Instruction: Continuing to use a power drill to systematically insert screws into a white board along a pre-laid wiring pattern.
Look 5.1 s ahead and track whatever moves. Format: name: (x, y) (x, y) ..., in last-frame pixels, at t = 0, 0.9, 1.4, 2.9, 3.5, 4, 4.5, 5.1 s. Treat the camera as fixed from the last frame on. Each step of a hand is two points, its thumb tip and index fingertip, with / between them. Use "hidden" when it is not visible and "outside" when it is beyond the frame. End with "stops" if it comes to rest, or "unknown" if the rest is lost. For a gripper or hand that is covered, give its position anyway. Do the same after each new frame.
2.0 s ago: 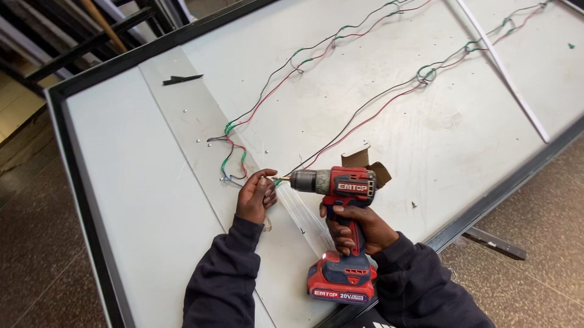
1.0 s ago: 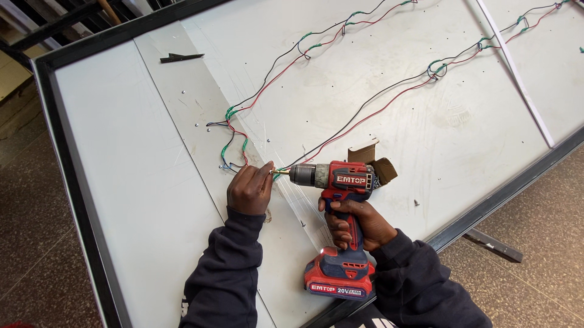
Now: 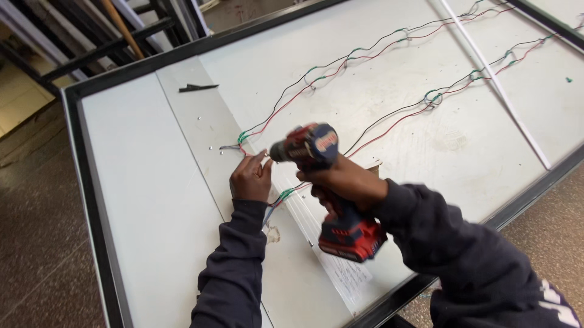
red cordless drill: (324, 178) (280, 128) (268, 125) (262, 109) stops
small silver screw: (266, 156) hidden hidden (247, 130) stops
left hand: (271, 164)/(267, 156) (255, 134)/(255, 131) (252, 136)/(251, 133) (256, 165)/(258, 152) stops
right hand: (298, 180)/(307, 185) (263, 135)/(271, 140) (255, 134)/(265, 140) (253, 127)/(263, 130) (257, 127)/(263, 129) stops

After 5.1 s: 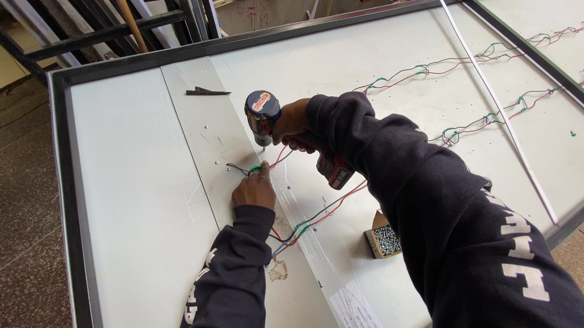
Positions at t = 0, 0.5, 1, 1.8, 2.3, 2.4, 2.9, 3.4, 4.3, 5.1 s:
red cordless drill: (284, 130) (284, 130) (285, 131) (286, 132) (284, 131) (283, 131) (287, 129) (288, 130) (480, 292) (511, 249)
cardboard box of screws: (384, 239) (384, 239) (384, 239) (384, 239) (384, 239) (384, 239) (384, 239) (384, 239) (384, 239) (369, 239)
left hand: (263, 183)/(265, 169) (262, 184)/(264, 169) (262, 183)/(264, 170) (262, 184)/(264, 170) (263, 183)/(265, 170) (263, 184)/(265, 170) (262, 183)/(264, 169) (263, 182)/(264, 168) (263, 180)/(263, 158) (373, 274)/(347, 228)
right hand: (276, 152)/(281, 153) (276, 150)/(281, 151) (277, 152)/(282, 153) (279, 151)/(283, 152) (280, 152)/(284, 153) (277, 152)/(284, 153) (282, 152)/(286, 153) (280, 152)/(287, 153) (453, 296)/(421, 275) (513, 247)/(486, 244)

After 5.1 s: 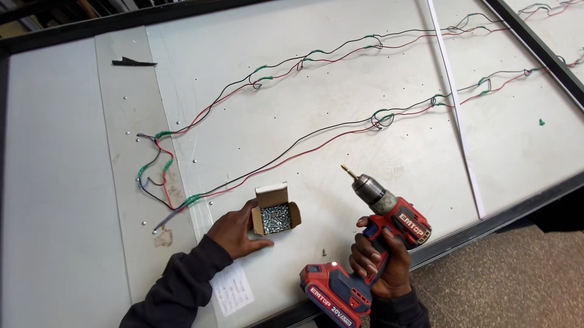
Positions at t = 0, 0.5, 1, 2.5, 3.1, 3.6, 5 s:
red cordless drill: (383, 237) (379, 228) (377, 225) (374, 208) (374, 212) (369, 211) (365, 206)
cardboard box of screws: (276, 217) (209, 239) stops
left hand: (273, 250)/(259, 204) (191, 274)/(142, 229) (297, 227)/(306, 210) (289, 200)/(290, 199) (290, 199)/(291, 194) (294, 200)/(294, 193) (297, 194)/(300, 189)
right hand: (385, 235)/(362, 230) (377, 228)/(358, 225) (374, 229)/(356, 224) (372, 217)/(351, 215) (363, 222)/(350, 228) (357, 222)/(346, 228) (354, 217)/(345, 220)

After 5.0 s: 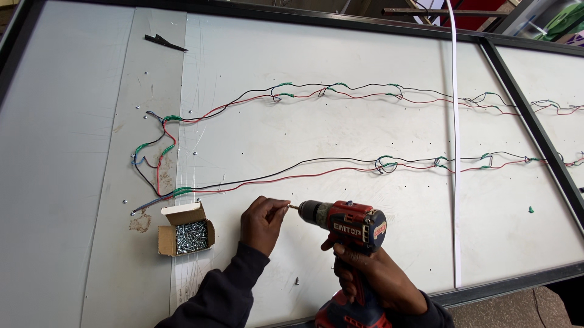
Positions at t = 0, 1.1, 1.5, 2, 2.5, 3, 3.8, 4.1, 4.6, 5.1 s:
red cordless drill: (349, 243) (342, 218) (345, 215) (345, 217) (338, 185) stops
small silver screw: (288, 206) (295, 193) (295, 191) (293, 193) stops
left hand: (285, 212)/(290, 208) (291, 202)/(294, 196) (279, 204)/(280, 193) (279, 212)/(279, 210) (299, 248)/(285, 253) stops
right hand: (336, 252)/(326, 252) (318, 219)/(328, 231) (319, 216)/(330, 228) (321, 221)/(330, 230) (315, 197)/(328, 204) (317, 206)/(332, 209) stops

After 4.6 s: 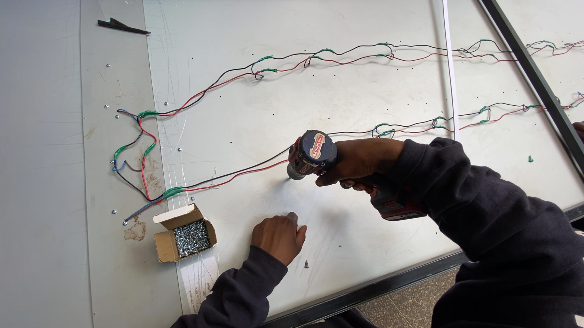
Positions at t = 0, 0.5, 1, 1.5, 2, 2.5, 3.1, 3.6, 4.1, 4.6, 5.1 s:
red cordless drill: (333, 166) (332, 167) (332, 167) (332, 166) (331, 166) (331, 166) (332, 167) (331, 167) (328, 165) (320, 157) (313, 156)
right hand: (319, 188)/(335, 187) (320, 190)/(334, 189) (320, 191)/(331, 190) (320, 190)/(331, 189) (320, 190)/(332, 189) (322, 190)/(329, 189) (323, 189)/(328, 189) (322, 191)/(331, 190) (321, 189)/(339, 186) (334, 181)/(340, 173) (336, 182)/(339, 175)

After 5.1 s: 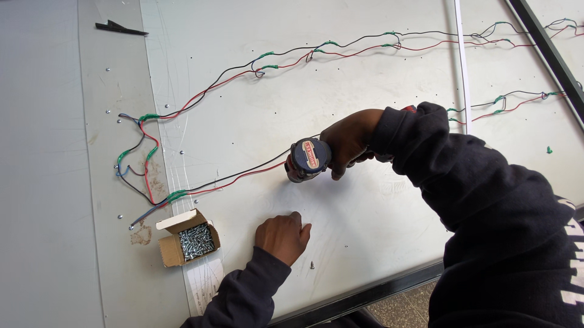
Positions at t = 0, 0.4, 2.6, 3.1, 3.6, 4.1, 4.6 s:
red cordless drill: (316, 155) (305, 157) hidden hidden (521, 284) (550, 237) (571, 212)
left hand: (307, 231)/(295, 239) (305, 228)/(292, 237) (407, 257)/(399, 263) (422, 254)/(419, 262) (417, 251)/(410, 260) (434, 270)/(403, 267) (414, 286)/(400, 270)
right hand: (339, 182)/(342, 175) (328, 177)/(336, 167) unknown

